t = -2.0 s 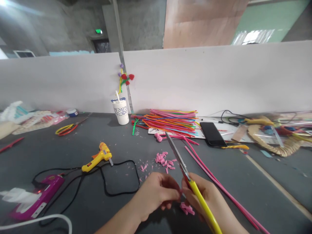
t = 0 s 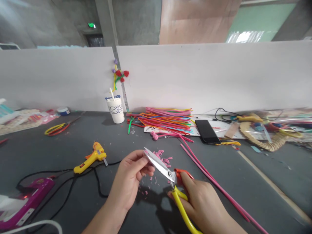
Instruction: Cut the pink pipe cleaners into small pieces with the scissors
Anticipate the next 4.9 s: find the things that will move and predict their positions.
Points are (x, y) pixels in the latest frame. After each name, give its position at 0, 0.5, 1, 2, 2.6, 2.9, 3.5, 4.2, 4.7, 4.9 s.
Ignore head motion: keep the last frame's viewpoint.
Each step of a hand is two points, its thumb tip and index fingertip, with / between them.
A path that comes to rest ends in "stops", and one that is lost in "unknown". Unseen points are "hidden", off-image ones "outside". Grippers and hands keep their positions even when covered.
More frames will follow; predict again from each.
yellow and red handled scissors: (172, 177) (172, 178) (172, 178) (184, 169) (179, 175) (173, 175) (171, 177) (171, 177) (181, 174) (186, 168)
short pink pipe cleaner piece: (146, 153) (147, 154) (147, 154) (177, 188) (155, 159) (148, 155) (145, 154) (146, 154) (157, 162) (173, 179)
left hand: (149, 157)/(151, 157) (149, 157)/(151, 156) (149, 157)/(152, 156) (181, 191)/(180, 199) (158, 162)/(158, 164) (150, 157)/(152, 158) (149, 157)/(151, 159) (149, 156)/(153, 158) (160, 163)/(160, 168) (177, 181)/(175, 186)
right hand: (170, 191)/(176, 182) (170, 190)/(176, 182) (170, 191)/(179, 188) (177, 183)/(180, 187) (175, 189)/(185, 189) (171, 190)/(177, 182) (170, 190)/(176, 182) (170, 189)/(177, 183) (174, 181)/(182, 189) (176, 181)/(176, 182)

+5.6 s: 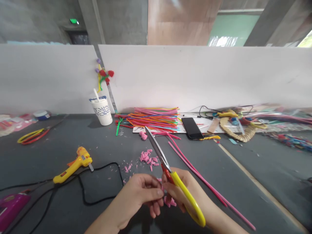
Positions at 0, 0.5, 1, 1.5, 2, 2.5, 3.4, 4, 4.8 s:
yellow and red handled scissors: (168, 169) (168, 168) (160, 173) (159, 176) (159, 176) (160, 176) (173, 166) (169, 168) (159, 177)
short pink pipe cleaner piece: (162, 187) (147, 171) (134, 156) (127, 157) (128, 156) (128, 156) (155, 177) (164, 186) (128, 155)
left hand: (166, 190)/(163, 194) (167, 189)/(164, 190) (139, 160)/(141, 162) (134, 158)/(136, 160) (134, 159)/(136, 161) (135, 157)/(137, 159) (159, 179)/(159, 184) (167, 189)/(165, 193) (133, 159)/(137, 160)
right hand: (162, 185)/(163, 187) (165, 184)/(167, 184) (160, 188)/(164, 181) (156, 188)/(163, 179) (158, 188)/(164, 179) (158, 188)/(165, 182) (163, 176)/(162, 177) (163, 182)/(165, 185) (160, 189)/(164, 183)

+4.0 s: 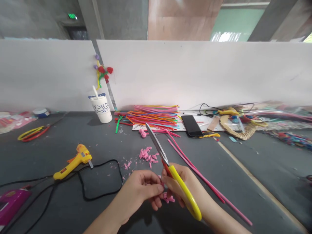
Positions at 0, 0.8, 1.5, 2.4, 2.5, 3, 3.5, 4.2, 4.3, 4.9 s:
yellow and red handled scissors: (167, 165) (158, 174) (158, 174) (167, 166) (165, 171) (174, 149) (169, 155) (174, 154) (178, 150) (163, 168)
short pink pipe cleaner piece: (162, 183) (131, 153) (131, 152) (162, 184) (161, 187) (162, 147) stops
short pink pipe cleaner piece: (159, 177) (159, 177) (159, 177) (159, 177) (159, 177) (159, 177) (160, 176) (166, 169) (169, 165) (157, 180)
left hand: (165, 185)/(163, 190) (131, 156)/(135, 157) (132, 155)/(135, 154) (165, 187)/(163, 192) (162, 185)/(160, 190) (147, 170)/(151, 175) (159, 175)/(159, 181) (154, 178)/(151, 192) (148, 175)/(140, 191) (160, 183)/(159, 186)
right hand: (161, 179)/(164, 182) (159, 186)/(162, 180) (158, 186)/(164, 184) (163, 183)/(165, 184) (165, 185)/(167, 187) (168, 161)/(171, 162) (165, 168)/(168, 170) (168, 168)/(169, 170) (171, 164)/(173, 166) (163, 182)/(164, 182)

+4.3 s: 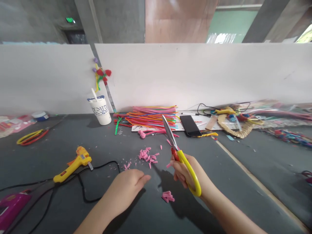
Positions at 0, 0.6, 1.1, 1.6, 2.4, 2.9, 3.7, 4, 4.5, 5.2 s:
yellow and red handled scissors: (176, 150) (162, 168) (166, 165) (158, 175) (157, 175) (157, 175) (170, 166) (167, 167) (161, 172) (157, 175)
short pink pipe cleaner piece: (169, 165) (157, 180) (144, 160) (131, 154) (130, 152) (130, 153) (160, 181) (162, 182) (139, 157) (131, 154)
left hand: (148, 175)/(140, 191) (160, 182)/(158, 186) (146, 163)/(146, 164) (133, 156)/(132, 156) (132, 155)/(133, 155) (132, 156)/(133, 156) (163, 185)/(162, 189) (166, 184)/(165, 186) (140, 160)/(140, 161) (133, 156)/(134, 156)
right hand: (170, 164)/(171, 165) (162, 182)/(163, 182) (163, 177)/(171, 179) (159, 185)/(162, 180) (158, 186)/(163, 183) (155, 188)/(164, 185) (160, 178)/(162, 181) (163, 182)/(166, 182) (159, 185)/(166, 182) (158, 185)/(163, 181)

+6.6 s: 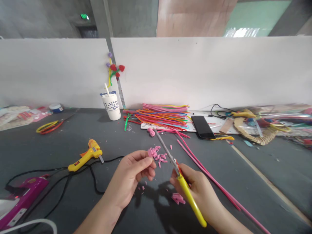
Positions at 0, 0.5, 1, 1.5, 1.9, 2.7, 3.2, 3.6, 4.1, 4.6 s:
yellow and red handled scissors: (177, 172) (183, 164) (177, 169) (167, 175) (167, 175) (170, 174) (182, 166) (179, 169) (176, 172) (169, 174)
short pink pipe cleaner piece: (150, 155) (175, 182) (154, 159) (141, 150) (141, 151) (143, 152) (172, 182) (163, 170) (153, 157) (143, 150)
left hand: (153, 159)/(153, 162) (176, 184)/(177, 187) (159, 162)/(158, 162) (145, 154)/(147, 156) (144, 155)/(147, 156) (146, 154)/(147, 155) (174, 186)/(174, 189) (176, 187)/(173, 189) (156, 160)/(156, 161) (147, 155)/(148, 156)
right hand: (169, 178)/(178, 183) (174, 177)/(178, 180) (171, 182)/(182, 181) (167, 185)/(173, 179) (166, 186)/(173, 181) (166, 183)/(179, 187) (172, 178)/(174, 181) (174, 181)/(179, 185) (170, 183)/(180, 184) (170, 184)/(174, 181)

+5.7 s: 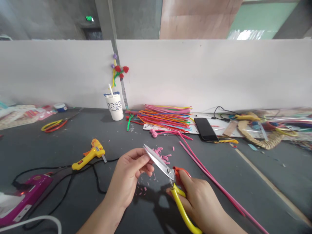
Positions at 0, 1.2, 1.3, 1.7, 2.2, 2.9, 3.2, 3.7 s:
yellow and red handled scissors: (172, 176) (186, 168) (183, 170) (182, 170) (171, 177) (171, 177) (171, 177) (185, 174)
short pink pipe cleaner piece: (147, 152) (178, 185) (175, 181) (164, 165) (145, 151) (145, 150) (146, 151) (161, 163)
left hand: (150, 154)/(153, 155) (181, 187)/(180, 190) (181, 187)/(179, 190) (167, 168)/(165, 170) (150, 154)/(151, 157) (149, 154)/(152, 155) (150, 154)/(152, 155) (162, 166)/(162, 168)
right hand: (169, 188)/(178, 187) (178, 183)/(182, 185) (178, 184)/(181, 186) (176, 183)/(185, 183) (172, 188)/(176, 184) (169, 188)/(177, 185) (168, 188)/(176, 185) (175, 178)/(179, 185)

